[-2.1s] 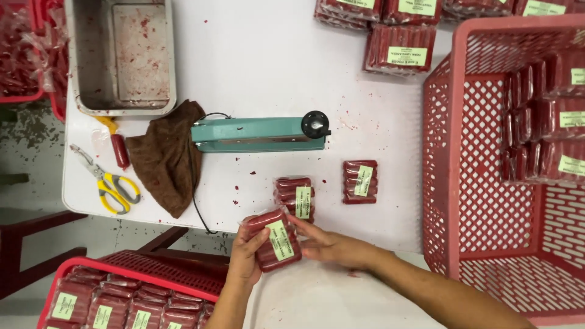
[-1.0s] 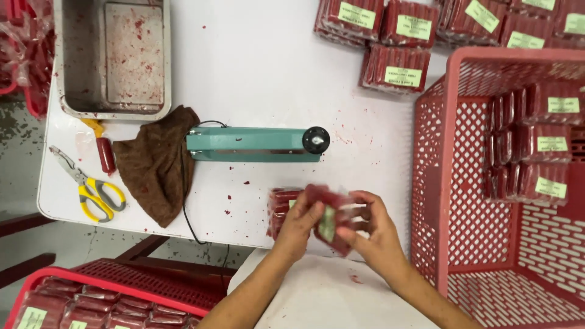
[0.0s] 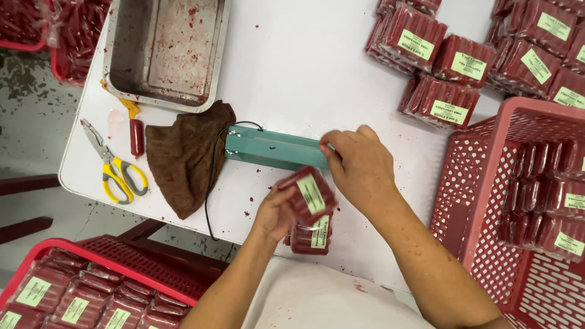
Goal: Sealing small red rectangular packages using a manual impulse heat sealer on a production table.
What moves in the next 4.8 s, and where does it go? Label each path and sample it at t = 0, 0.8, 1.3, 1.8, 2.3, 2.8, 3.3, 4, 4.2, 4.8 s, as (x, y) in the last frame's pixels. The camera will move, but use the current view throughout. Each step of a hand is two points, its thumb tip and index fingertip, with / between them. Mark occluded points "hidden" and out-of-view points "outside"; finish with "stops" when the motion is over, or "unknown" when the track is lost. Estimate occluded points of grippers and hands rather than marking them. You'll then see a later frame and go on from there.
red sausage pack with label: (306, 196) (288, 177) (287, 179) (287, 179) (287, 177) (287, 177) (292, 208) (314, 243) (317, 246) (308, 238)
left hand: (302, 184)/(298, 179) (277, 187)/(279, 180) (281, 188)/(280, 180) (280, 187)/(278, 178) (282, 184)/(279, 174) (282, 182)/(280, 172) (285, 208)/(284, 193) (321, 238)/(308, 218) (327, 239)/(317, 220) (317, 234)/(305, 219)
right hand: (326, 154)/(325, 149) (349, 141)/(341, 140) (346, 140)/(338, 141) (347, 139)/(338, 141) (347, 138)/(338, 141) (346, 138)/(338, 140) (348, 154)/(342, 139) (332, 274)/(325, 243) (336, 269)/(329, 245) (345, 235)/(344, 226)

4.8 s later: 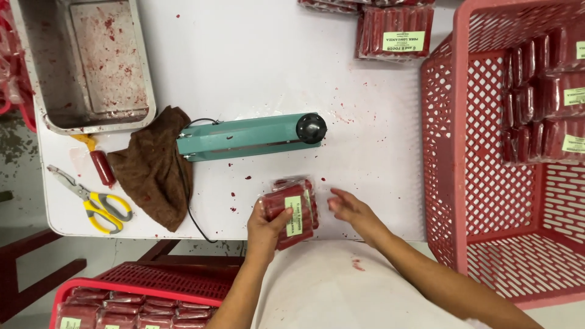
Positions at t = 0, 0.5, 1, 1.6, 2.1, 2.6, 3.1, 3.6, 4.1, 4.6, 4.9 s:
red sausage pack with label: (304, 192) (378, 183) (506, 168) hidden hidden hidden hidden hidden hidden hidden hidden
red sausage pack with label: (288, 217) (287, 205) (475, 205) outside (584, 175) stops
red sausage pack with label: (396, 32) (396, 32) (396, 32) (396, 32) (396, 32) (396, 32) (396, 32) (405, 31) (409, 39) (418, 112) (409, 150)
left hand: (295, 210)/(282, 199) (290, 204)/(288, 189) (500, 227)/(476, 139) outside (521, 233)/(529, 213) (480, 212)/(493, 202) (374, 30)/(355, 32) outside/(370, 14) (420, 31)/(380, 22) (445, 111)/(393, 105) (431, 153)/(391, 141)
right hand: (325, 204)/(328, 193) (293, 185)/(293, 182) (529, 220)/(508, 158) outside outside (562, 156)/(568, 138) (434, 72)/(407, 92) (440, 9)/(417, 29) (424, 13)/(413, 31) (428, 91)/(412, 96) (415, 139)/(398, 136)

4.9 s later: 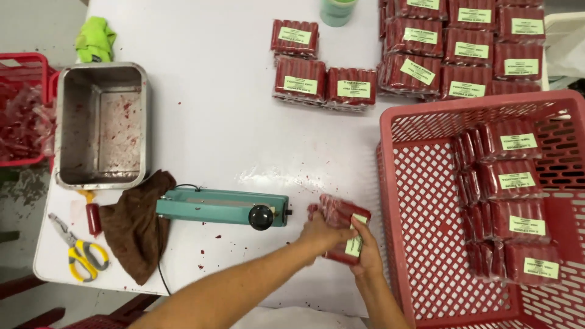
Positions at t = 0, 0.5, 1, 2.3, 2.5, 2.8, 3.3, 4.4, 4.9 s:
red sausage pack with label: (346, 230) (328, 261) (317, 257) (311, 262) (314, 255) (313, 251) (274, 270) (236, 277) (219, 225)
left hand: (358, 235)/(333, 220) (328, 262)/(295, 240) (263, 259)/(258, 247) (310, 253)/(307, 248) (304, 253)/(305, 249) (306, 248)/(306, 244) (278, 244)/(284, 252) (237, 266)/(249, 256) (214, 232)/(216, 223)
right hand: (351, 220)/(342, 216) (336, 250)/(358, 227) (307, 225)/(316, 189) (334, 263)/(338, 246) (318, 264)/(311, 255) (322, 266)/(342, 235) (300, 246)/(303, 220) (260, 200)/(262, 176) (222, 200)/(220, 194)

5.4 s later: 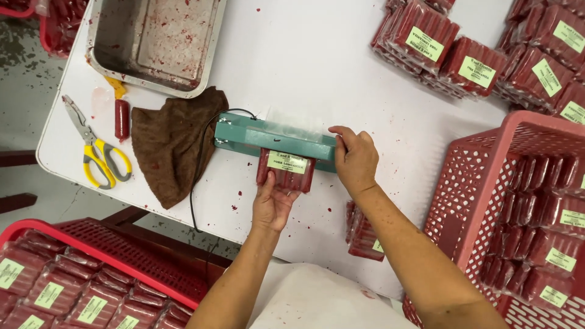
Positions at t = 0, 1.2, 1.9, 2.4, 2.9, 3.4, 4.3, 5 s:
red sausage pack with label: (285, 170) (286, 168) (285, 169) (285, 170) (285, 171) (288, 233) (298, 219) (298, 219)
red sausage pack with label: (367, 234) (367, 234) (367, 234) (367, 234) (367, 234) (367, 234) (353, 243) (311, 217)
left hand: (271, 175)/(272, 168) (270, 169)/(272, 162) (270, 171)/(271, 161) (270, 174)/(272, 164) (277, 176)/(272, 167) (281, 224)/(279, 211) (359, 225)/(359, 221) (304, 207)/(307, 197)
right hand: (340, 139)/(333, 134) (337, 138)/(330, 137) (338, 138)/(331, 136) (338, 137)/(331, 136) (334, 139)/(331, 131) (289, 243)/(298, 207) (375, 238)/(381, 215) (349, 161)/(354, 146)

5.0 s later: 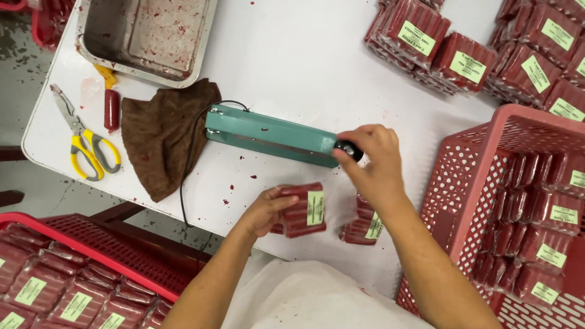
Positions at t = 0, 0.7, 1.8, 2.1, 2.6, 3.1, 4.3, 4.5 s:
red sausage pack with label: (303, 209) (279, 163) (278, 163) (277, 164) (278, 164) (277, 161) (296, 212) (294, 210)
left hand: (296, 199)/(300, 190) (257, 169)/(262, 161) (259, 169)/(262, 161) (258, 171)/(262, 163) (258, 175)/(262, 167) (262, 170)/(263, 161) (299, 204)/(280, 184) (346, 215)/(331, 191)
right hand: (341, 150)/(347, 134) (331, 130)/(327, 121) (332, 130)/(326, 123) (332, 129)/(326, 123) (333, 129)/(326, 122) (332, 128)/(327, 121) (379, 231)/(410, 214) (374, 225)/(401, 211)

